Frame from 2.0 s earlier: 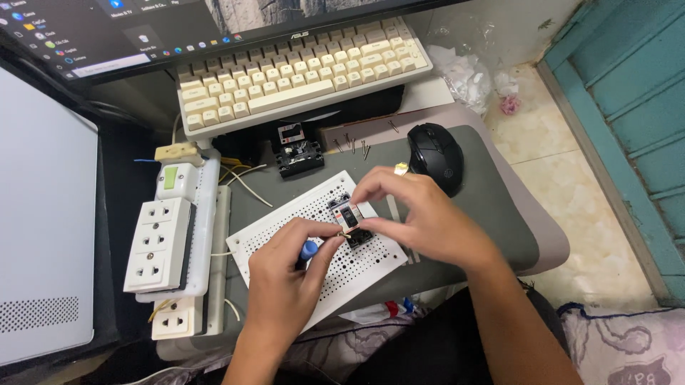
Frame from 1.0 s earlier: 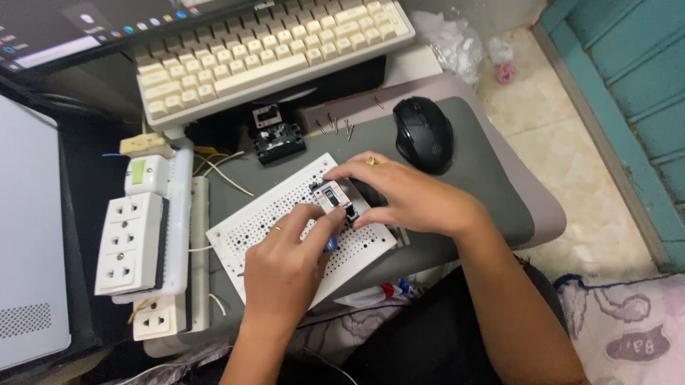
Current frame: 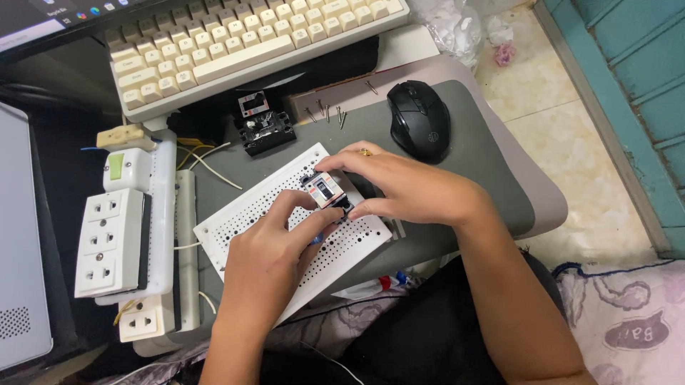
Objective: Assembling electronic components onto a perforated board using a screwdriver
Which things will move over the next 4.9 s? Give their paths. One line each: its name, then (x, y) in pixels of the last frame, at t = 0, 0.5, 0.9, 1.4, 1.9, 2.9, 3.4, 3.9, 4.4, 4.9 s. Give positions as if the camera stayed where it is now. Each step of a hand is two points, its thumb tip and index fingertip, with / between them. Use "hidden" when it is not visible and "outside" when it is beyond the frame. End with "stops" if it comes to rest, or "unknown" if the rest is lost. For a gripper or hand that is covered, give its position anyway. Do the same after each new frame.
black screwdriver with blue cap: (316, 240) (319, 242) (297, 242) (266, 243) (229, 244) (273, 251) (294, 245) (296, 246) (293, 246) (281, 258)
left hand: (307, 242)/(334, 216) (307, 244)/(337, 219) (329, 234)/(336, 224) (316, 234)/(337, 217) (245, 226)/(250, 230) (271, 270)/(273, 256) (293, 263)/(301, 245) (296, 262)/(301, 245) (292, 263)/(299, 249) (282, 273)/(277, 258)

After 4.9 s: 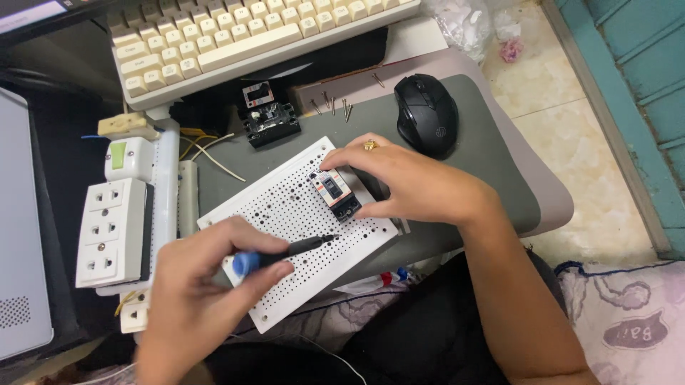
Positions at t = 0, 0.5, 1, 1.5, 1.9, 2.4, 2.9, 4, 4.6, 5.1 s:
black screwdriver with blue cap: (287, 250) (299, 215) (318, 203) (327, 201) (334, 199) (343, 197) (345, 197) hidden hidden hidden
left hand: (288, 265)/(283, 250) (314, 221)/(296, 192) (331, 206)/(312, 191) (352, 200)/(356, 177) (358, 206)/(355, 180) (353, 200)/(345, 171) (347, 205)/(346, 174) (357, 211)/(349, 180) (350, 213)/(354, 189) (349, 216)/(346, 192)
right hand: (361, 222)/(324, 169) (360, 222)/(321, 170) (360, 219)/(320, 170) (361, 208)/(321, 177) (356, 210)/(320, 173) (354, 213)/(323, 172) (353, 217)/(318, 175) stops

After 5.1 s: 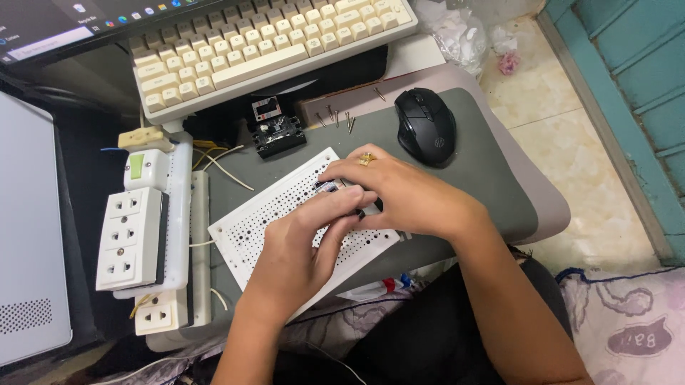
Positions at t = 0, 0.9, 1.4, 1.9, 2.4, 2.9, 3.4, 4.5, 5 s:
white perforated board: (305, 233) (305, 233) (305, 233) (305, 233) (304, 242) (316, 240) (340, 163) (317, 159) (317, 151)
black circuit breaker with white label: (340, 192) (335, 192) (331, 193) (333, 197) (334, 201) (343, 210) (394, 201) (364, 210) (357, 208)
black screwdriver with blue cap: hidden hidden hidden hidden (263, 199) (257, 203) (222, 262) (337, 257) (333, 256)
left hand: (352, 222)/(349, 199) (352, 222)/(364, 200) (354, 225)/(375, 203) (327, 217)/(328, 195) (292, 213)/(259, 185) (281, 212)/(265, 192) (221, 284)/(187, 283) (331, 265)/(352, 259) (339, 267)/(344, 250)
right hand: (357, 226)/(323, 184) (351, 225)/(323, 183) (359, 218)/(317, 184) (351, 231)/(319, 173) (366, 184)/(331, 159) (344, 181)/(327, 155) (431, 151)/(446, 109) (387, 182)/(395, 161) (383, 183)/(392, 164)

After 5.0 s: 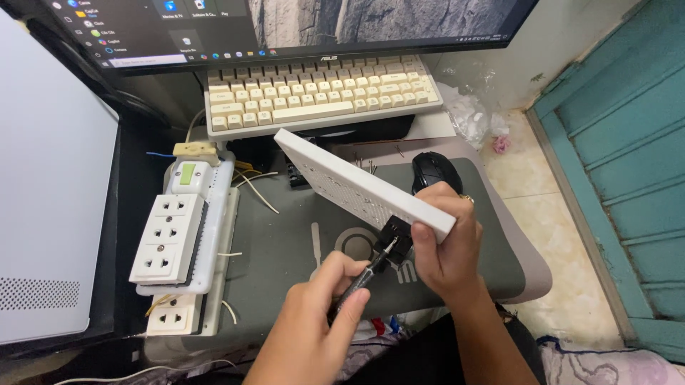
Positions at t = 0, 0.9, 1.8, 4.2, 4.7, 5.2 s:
white perforated board: (362, 189) (356, 193) (356, 191) (405, 219) (392, 223) (395, 219)
black circuit breaker with white label: (393, 242) (388, 246) (388, 246) (442, 272) (429, 273) (429, 268)
black screwdriver with blue cap: (360, 281) (354, 285) (354, 283) (327, 296) stops
left hand: (366, 291)/(368, 278) (362, 289)/(355, 293) (366, 287)/(354, 291) unknown
right hand: (419, 224)/(425, 210) (408, 234)/(406, 217) (409, 235)/(411, 214) (486, 235)/(488, 214) (466, 237)/(476, 217) (467, 232)/(476, 211)

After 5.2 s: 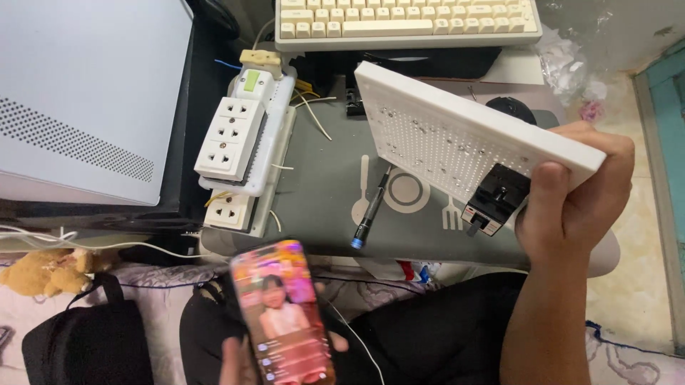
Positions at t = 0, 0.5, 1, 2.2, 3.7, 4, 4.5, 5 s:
white perforated board: (469, 139) (465, 146) (465, 143) (478, 140) (477, 141) (481, 138) (485, 138) (487, 139)
black circuit breaker with white label: (495, 201) (495, 204) (495, 204) (504, 206) (502, 204) (504, 202) stops
smartphone in black case: (283, 315) (333, 276) (347, 282) (346, 278) (350, 322) (351, 321) (320, 321) (294, 332)
left hand: (238, 340)/(272, 317) (346, 324)/(318, 248) (347, 321)/(336, 260) (358, 327)/(343, 262) (330, 309)/(349, 281) (309, 303)/(365, 279) (275, 304)/(346, 284) (248, 327)/(320, 280)
right hand: (552, 164)/(567, 148) (551, 164)/(562, 152) (551, 166)/(564, 151) (564, 170)/(579, 154) (558, 170)/(574, 154) (564, 166)/(578, 150) (569, 168)/(581, 147) (570, 167)/(577, 145)

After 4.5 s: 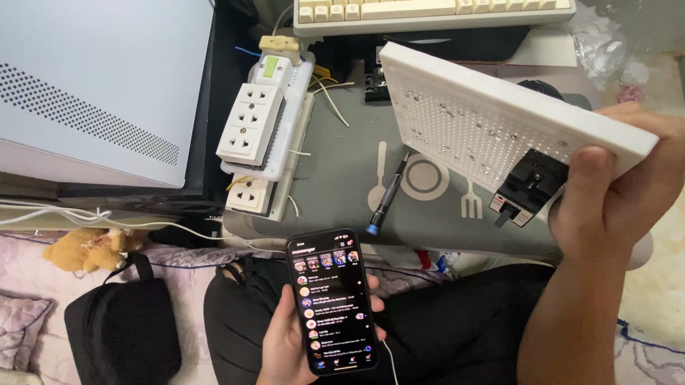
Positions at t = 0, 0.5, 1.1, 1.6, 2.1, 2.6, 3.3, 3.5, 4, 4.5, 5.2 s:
white perforated board: (506, 121) (508, 121) (515, 121) (593, 103) (556, 128) (540, 128) (406, 197) (408, 200) (414, 199) stops
black circuit breaker with white label: (528, 188) (528, 189) (534, 191) (615, 178) (607, 182) (587, 166) (459, 188) (462, 190) (473, 187) stops
black screwdriver with blue cap: (390, 192) (390, 192) (390, 192) (390, 192) (390, 192) (389, 184) (376, 124) (374, 118) (362, 103) hidden hidden
smartphone in black case: (333, 303) (308, 311) (297, 317) hidden hidden hidden hidden hidden hidden hidden hidden
black circuit breaker with open casing: (376, 86) (376, 86) (376, 86) (376, 86) (376, 86) (376, 86) (376, 86) (376, 86) (376, 86) (387, 90) (389, 92)
left hand: (289, 285)/(359, 268) (264, 304)/(333, 263) (251, 316)/(331, 281) unknown
right hand: (596, 151)/(611, 129) (597, 150)/(606, 128) (603, 153)/(616, 128) outside outside outside/(660, 108) (468, 148)/(463, 150) (478, 155)/(474, 154) (450, 235)/(447, 167) (465, 227)/(459, 161) (480, 166)/(466, 135)

